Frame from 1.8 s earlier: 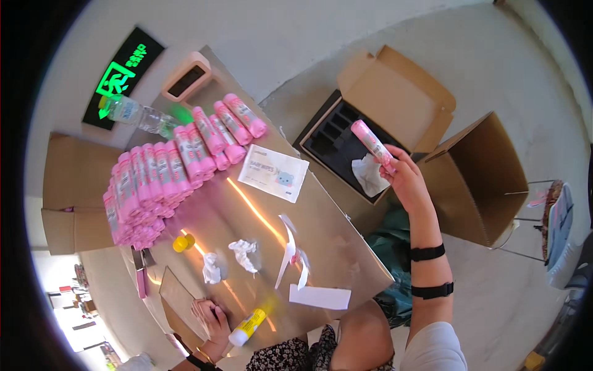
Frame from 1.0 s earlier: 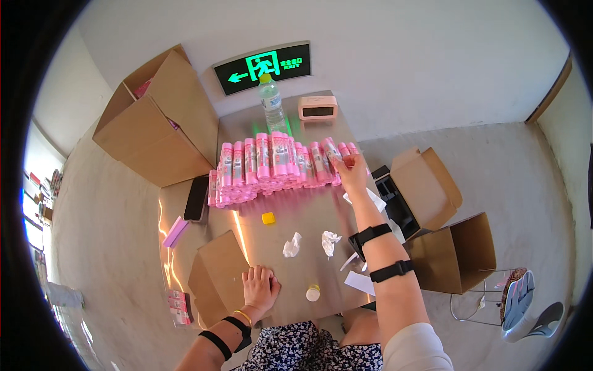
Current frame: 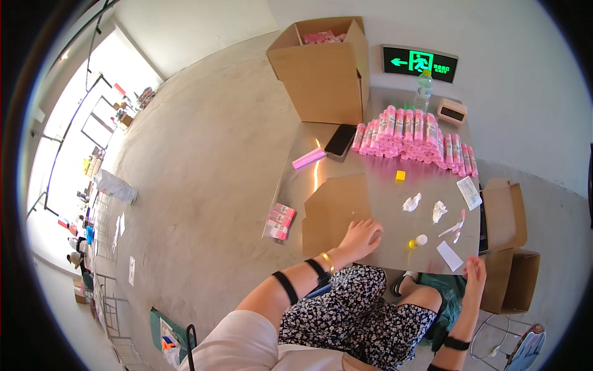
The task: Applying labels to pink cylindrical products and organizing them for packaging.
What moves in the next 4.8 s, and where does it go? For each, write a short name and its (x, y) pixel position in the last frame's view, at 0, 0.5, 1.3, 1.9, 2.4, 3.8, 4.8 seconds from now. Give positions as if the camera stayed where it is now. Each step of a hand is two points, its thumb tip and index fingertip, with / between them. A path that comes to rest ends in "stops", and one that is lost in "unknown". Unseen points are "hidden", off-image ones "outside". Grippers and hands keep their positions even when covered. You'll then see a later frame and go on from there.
plain pink roll: (309, 159) (309, 159) (309, 159) (309, 159) (309, 159) (316, 263) (300, 308)
left hand: (378, 239)/(378, 232) (290, 251)/(289, 246) (284, 298)/(281, 295) (282, 312)/(279, 303) (291, 215)/(285, 200) (312, 274)/(329, 261) (309, 320)/(316, 305)
right hand: (470, 260)/(469, 259) (432, 291)/(429, 295) (397, 316)/(399, 313) (403, 314)/(402, 311) (366, 282)/(366, 278) (340, 281)/(338, 266) (326, 322)/(329, 310)

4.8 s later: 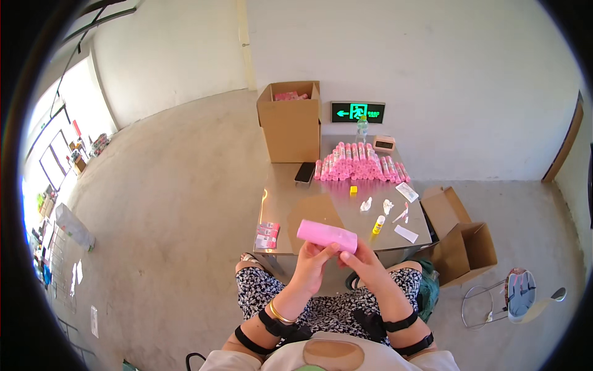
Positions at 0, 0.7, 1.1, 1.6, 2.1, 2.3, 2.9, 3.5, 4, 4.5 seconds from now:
plain pink roll: (327, 237) (340, 250) (341, 251) (343, 251) (341, 257) (338, 262) (337, 255) stops
left hand: (335, 245)/(335, 236) (318, 238)/(323, 243) (323, 244)/(323, 247) (326, 246)/(321, 249) (323, 250)/(321, 254) (327, 256)/(322, 256) (326, 247)/(324, 251) (324, 242)/(323, 249) (320, 243)/(320, 250) (325, 250)/(321, 254)
right hand: (346, 244)/(344, 240) (352, 258)/(356, 241) (365, 248)/(360, 246) (363, 247)/(362, 249) (365, 250)/(365, 252) (366, 248)/(365, 251) (362, 244)/(359, 249) (361, 240)/(356, 248) (347, 245)/(346, 251) (346, 249)/(342, 258)

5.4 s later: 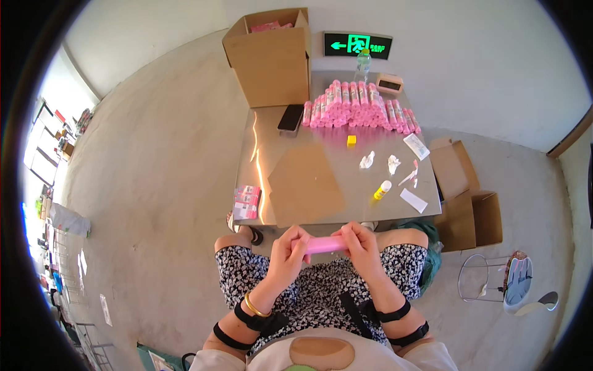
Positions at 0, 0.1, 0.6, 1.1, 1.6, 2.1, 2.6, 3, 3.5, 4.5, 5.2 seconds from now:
plain pink roll: (322, 245) (322, 244) (324, 236) (324, 233) (327, 237) (328, 231) (350, 181) (353, 179) (350, 177) stops
white-backed paper label: hidden hidden hidden hidden hidden hidden hidden hidden (248, 201) (322, 228) (320, 223)
left hand: (306, 236)/(309, 246) (305, 234)/(308, 244) (306, 228)/(310, 235) (308, 221)/(314, 228) (316, 225)/(320, 229) (312, 211)/(311, 209) (246, 205)/(240, 200) (258, 211)/(246, 199) (250, 206)/(247, 203) (318, 227)/(318, 229) (307, 219)/(309, 222)
right hand: (345, 227)/(338, 237) (345, 227)/(336, 238) (345, 231)/(335, 230) (350, 229)/(339, 228) (345, 240)/(343, 237) (343, 240)/(342, 233) (355, 192)/(359, 187) (357, 191)/(362, 184) (352, 192)/(357, 182) (377, 202)/(389, 193) (331, 224)/(330, 223)

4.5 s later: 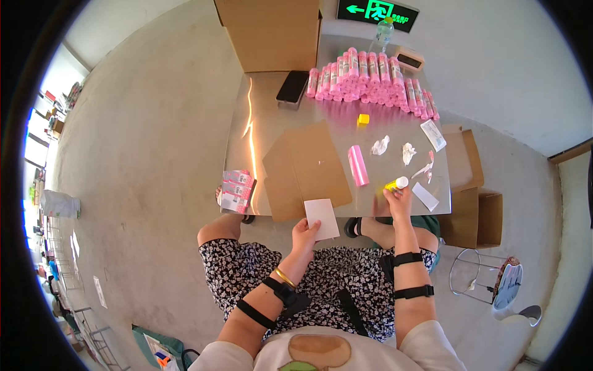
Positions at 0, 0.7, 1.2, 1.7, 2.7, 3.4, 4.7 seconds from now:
yellow glue stick: (397, 185) (395, 185) (395, 185) (395, 185) (395, 185) (373, 191) (323, 203)
white-backed paper label: (322, 219) (322, 220) (332, 216) (331, 229) (329, 233) (337, 223) (344, 223)
white-backed paper label: hidden (303, 208) (232, 191) (237, 183) (236, 194) stops
left hand: (317, 219)/(317, 220) (308, 216)/(310, 218) (228, 194)/(224, 199) (246, 198)/(237, 189) (331, 224)/(330, 225) (332, 215)/(336, 222) (340, 218)/(343, 222)
right hand: (383, 192)/(396, 182) (334, 221)/(333, 219) (341, 215)/(339, 219) (339, 223)/(337, 222) (377, 213)/(386, 205) (373, 198)/(373, 197) (326, 209)/(331, 201)

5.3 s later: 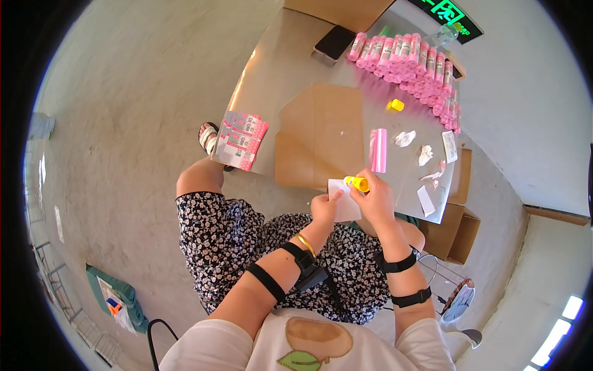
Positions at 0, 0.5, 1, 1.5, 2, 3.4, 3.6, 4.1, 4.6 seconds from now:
yellow glue stick: (357, 184) (351, 186) (368, 183) (355, 183) (335, 186) (419, 185) (416, 177) stops
white-backed paper label: (345, 200) (341, 201) (345, 200) (344, 201) (342, 210) (326, 203) (313, 198) (310, 193) (296, 197)
left hand: (341, 191)/(341, 199) (341, 192)/(339, 200) (342, 191)/(339, 198) (340, 192)/(338, 200) (338, 196)/(340, 199) (324, 194)/(327, 198) (309, 189)/(314, 190) (307, 190)/(307, 181) (296, 208)/(288, 172)
right hand: (352, 187)/(360, 181) (349, 189)/(359, 183) (364, 185)/(373, 180) (351, 187)/(359, 180) (334, 189)/(340, 182) (405, 186)/(411, 178) (400, 177)/(409, 171) (373, 193)/(384, 185) (367, 155)/(382, 153)

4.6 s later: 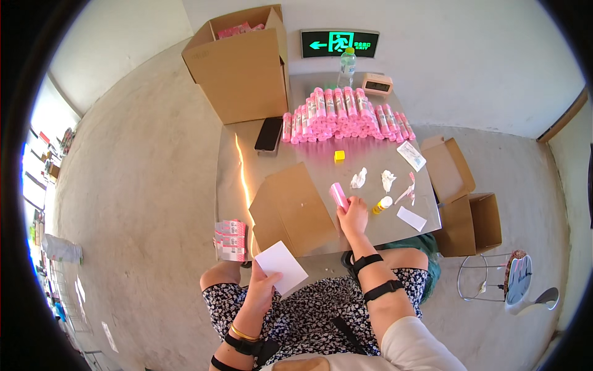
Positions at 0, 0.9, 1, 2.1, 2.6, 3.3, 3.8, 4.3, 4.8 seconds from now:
plain pink roll: (341, 199) (367, 370) outside outside outside outside outside outside outside
white-backed paper label: (281, 267) (335, 341) (334, 343) outside outside outside outside outside outside
left hand: (281, 275)/(269, 252) (351, 364)/(346, 338) (351, 366)/(346, 341) outside outside outside outside/(338, 369) outside outside
right hand: (339, 209)/(350, 200) (377, 360)/(372, 345) (382, 361)/(379, 344) outside/(406, 363) outside outside outside outside/(424, 363) (411, 367)/(428, 354)

